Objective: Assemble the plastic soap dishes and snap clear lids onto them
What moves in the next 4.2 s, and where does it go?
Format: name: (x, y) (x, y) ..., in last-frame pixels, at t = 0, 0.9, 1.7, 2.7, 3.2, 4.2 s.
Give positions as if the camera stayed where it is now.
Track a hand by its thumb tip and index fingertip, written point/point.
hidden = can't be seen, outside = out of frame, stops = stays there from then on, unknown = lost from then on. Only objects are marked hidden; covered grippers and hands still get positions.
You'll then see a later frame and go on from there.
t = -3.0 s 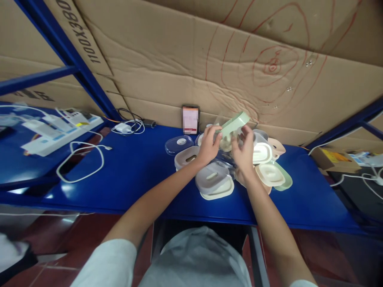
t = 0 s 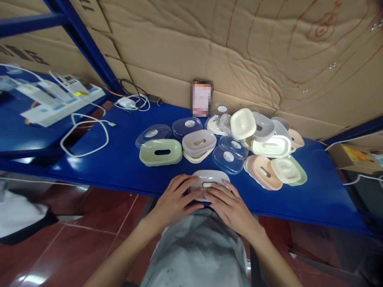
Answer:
gray soap dish: (210, 183) (207, 187) (233, 187) (320, 173) stops
clear lid with sticker: (228, 159) (206, 184) (235, 183) (322, 170) stops
gray soap dish: (199, 142) (199, 142) (199, 142) (203, 144) (213, 186) (205, 178)
cream drain tray: (197, 157) (197, 157) (197, 157) (197, 157) (197, 157) (204, 180)
peach soap dish: (265, 173) (265, 173) (265, 173) (267, 175) (250, 173) (257, 178)
left hand: (201, 201)/(202, 191) (198, 202)/(201, 180) (200, 207)/(201, 179) (202, 155)/(204, 150) (202, 203)/(209, 197) (196, 197)/(203, 183)
right hand: (215, 206)/(203, 197) (221, 204)/(215, 193) (242, 198)/(254, 186) (257, 194)/(255, 182) (247, 192)/(238, 182) (211, 198)/(204, 190)

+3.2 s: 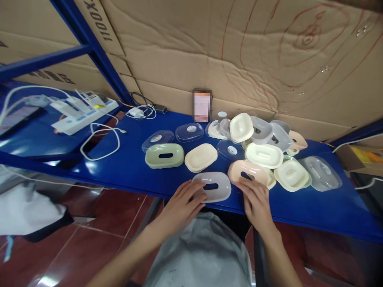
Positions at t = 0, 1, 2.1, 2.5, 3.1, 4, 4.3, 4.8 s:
gray soap dish: (212, 187) (205, 179) (204, 181) (203, 181) (137, 140) (145, 141) stops
cream drain tray: (201, 157) (204, 181) hidden hidden hidden hidden hidden hidden
clear lid with sticker: (158, 140) (158, 140) (204, 177) (203, 177) (134, 136) (144, 137) stops
peach soap dish: (248, 175) (255, 179) (255, 179) (255, 179) (255, 179) (207, 181) (211, 179) (223, 186)
cream drain tray: (271, 180) hidden hidden hidden hidden (252, 169) (242, 182) (223, 186)
left hand: (201, 203)/(208, 198) (196, 198)/(202, 184) (199, 194)/(203, 176) (197, 193)/(202, 172) (141, 152)/(125, 135) (198, 195)/(204, 182) (209, 194)/(211, 189) (214, 199)/(222, 189)
right hand: (247, 193)/(236, 183) (211, 199)/(204, 191) (215, 197)/(212, 181) (217, 196)/(210, 181) (214, 201)/(209, 187) (245, 188)/(249, 174) (246, 204)/(239, 192) (233, 203)/(230, 186)

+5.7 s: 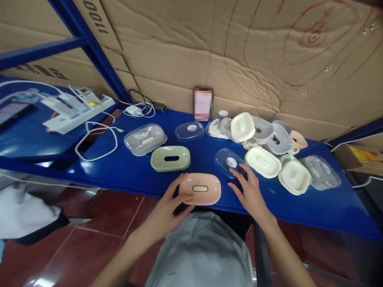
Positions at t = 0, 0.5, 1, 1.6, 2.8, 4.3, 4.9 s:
green soap dish: (171, 159) (171, 159) (171, 159) (171, 159) (171, 159) (188, 178) (226, 177)
peach soap dish: (200, 189) (214, 185) (214, 194) (214, 190) (216, 191) (174, 119) (174, 119)
cream drain tray: (200, 189) (214, 184) (214, 193) hidden hidden hidden hidden
clear lid with sticker: (230, 163) (229, 154) (234, 167) (216, 187) (218, 188) (178, 116) (178, 116)
cream drain tray: (263, 162) (263, 162) (263, 162) (263, 162) (263, 162) (269, 165) (236, 194)
left hand: (189, 204)/(193, 199) (204, 197)/(208, 177) (199, 206)/(208, 189) (204, 201)/(207, 178) (207, 203)/(212, 179) (196, 193)/(200, 179) (224, 192)/(229, 182)
right hand: (232, 183)/(230, 169) (237, 178)/(233, 163) (232, 182)/(239, 165) (225, 209)/(215, 194) (220, 210)/(219, 194) (260, 185)/(263, 172) (233, 198)/(233, 181)

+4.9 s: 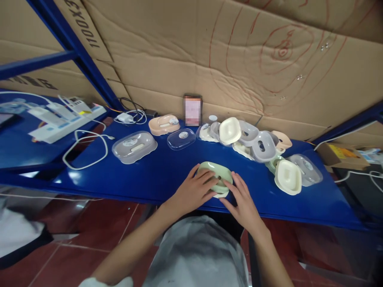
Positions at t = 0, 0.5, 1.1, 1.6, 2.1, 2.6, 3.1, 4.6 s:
green soap dish: (215, 179) (207, 181) (210, 183) (208, 183) (204, 179) (171, 142) stops
cream drain tray: (220, 191) (208, 181) (209, 182) hidden hidden hidden hidden hidden
clear lid with sticker: (181, 139) (182, 139) (213, 179) (210, 179) (206, 175) (173, 138) stops
gray soap dish: (263, 147) (263, 147) (263, 147) (263, 147) (263, 147) (263, 147) (264, 145) (208, 178)
cream drain tray: (242, 149) (242, 149) (242, 149) (242, 149) (242, 149) (242, 149) hidden (206, 191)
left hand: (215, 193)/(219, 183) (190, 158)/(193, 147) (198, 189)/(209, 184) (200, 196)/(208, 184) (195, 190)/(201, 178) (195, 176)/(199, 167) (197, 180)/(200, 174) (197, 191)/(202, 177)
right hand: (224, 199)/(223, 182) (220, 202)/(216, 186) (221, 199)/(226, 178) (221, 199)/(218, 181) (217, 194)/(213, 176) (228, 182)/(222, 166) (234, 143)/(231, 139) (220, 196)/(214, 189)

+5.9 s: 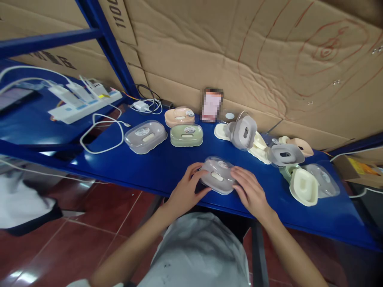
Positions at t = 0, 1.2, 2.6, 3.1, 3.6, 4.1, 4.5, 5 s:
cream drain tray: (259, 143) (259, 143) (259, 143) (259, 143) (259, 143) (261, 139) (240, 182) (222, 180)
gray soap dish: (218, 176) (219, 180) (204, 171) (205, 172) (185, 167) (173, 160) stops
clear lid with sticker: (220, 171) (221, 177) (207, 168) (206, 169) (185, 164) (174, 157) stops
left hand: (208, 187)/(209, 172) (208, 189)/(214, 176) (200, 181)/(201, 165) (198, 182)/(200, 168) (181, 178)/(177, 164) (203, 186)/(209, 182) (212, 193)/(218, 180) (213, 193)/(217, 188)
right hand: (232, 185)/(227, 173) (225, 196)/(229, 180) (212, 188)/(213, 166) (213, 190)/(210, 172) (245, 171)/(247, 156) (265, 143)/(263, 140) (250, 198)/(244, 191) (247, 147)/(244, 146)

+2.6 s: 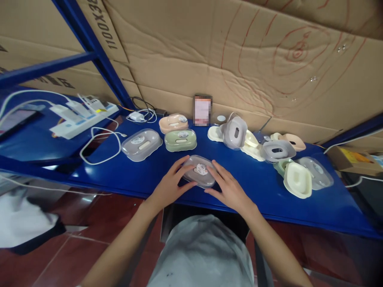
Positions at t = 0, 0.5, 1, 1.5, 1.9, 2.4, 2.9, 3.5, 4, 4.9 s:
cream drain tray: (251, 140) (251, 140) (251, 140) (252, 138) (233, 179) (217, 179) (215, 182) (216, 182) (216, 180) hidden
gray soap dish: (199, 172) (200, 174) (180, 170) (169, 164) stops
clear lid with sticker: (201, 169) (201, 171) (181, 167) (169, 161) stops
gray soap dish: (235, 132) (235, 132) (235, 132) (235, 132) (235, 132) (235, 132) (253, 138) (217, 181) (216, 179) (216, 184)
clear lid with sticker: hidden hidden hidden hidden (249, 136) (249, 136) (249, 136) (249, 136) (249, 136) (213, 180)
left hand: (195, 182)/(196, 167) (194, 184)/(194, 169) (177, 180)/(172, 167) (198, 187)/(204, 182) (208, 193)/(212, 180) (209, 193)/(213, 188) (211, 195)/(214, 184) (211, 195)/(210, 178) (210, 193)/(212, 179) (212, 199)/(210, 174)
right hand: (208, 188)/(207, 166) (209, 190)/(204, 172) (238, 169)/(239, 154) (256, 141)/(255, 138) (244, 195)/(238, 188) (238, 146)/(236, 145) (260, 160)/(259, 159) (227, 201)/(226, 186) (228, 179)/(226, 164) (227, 200)/(229, 181)

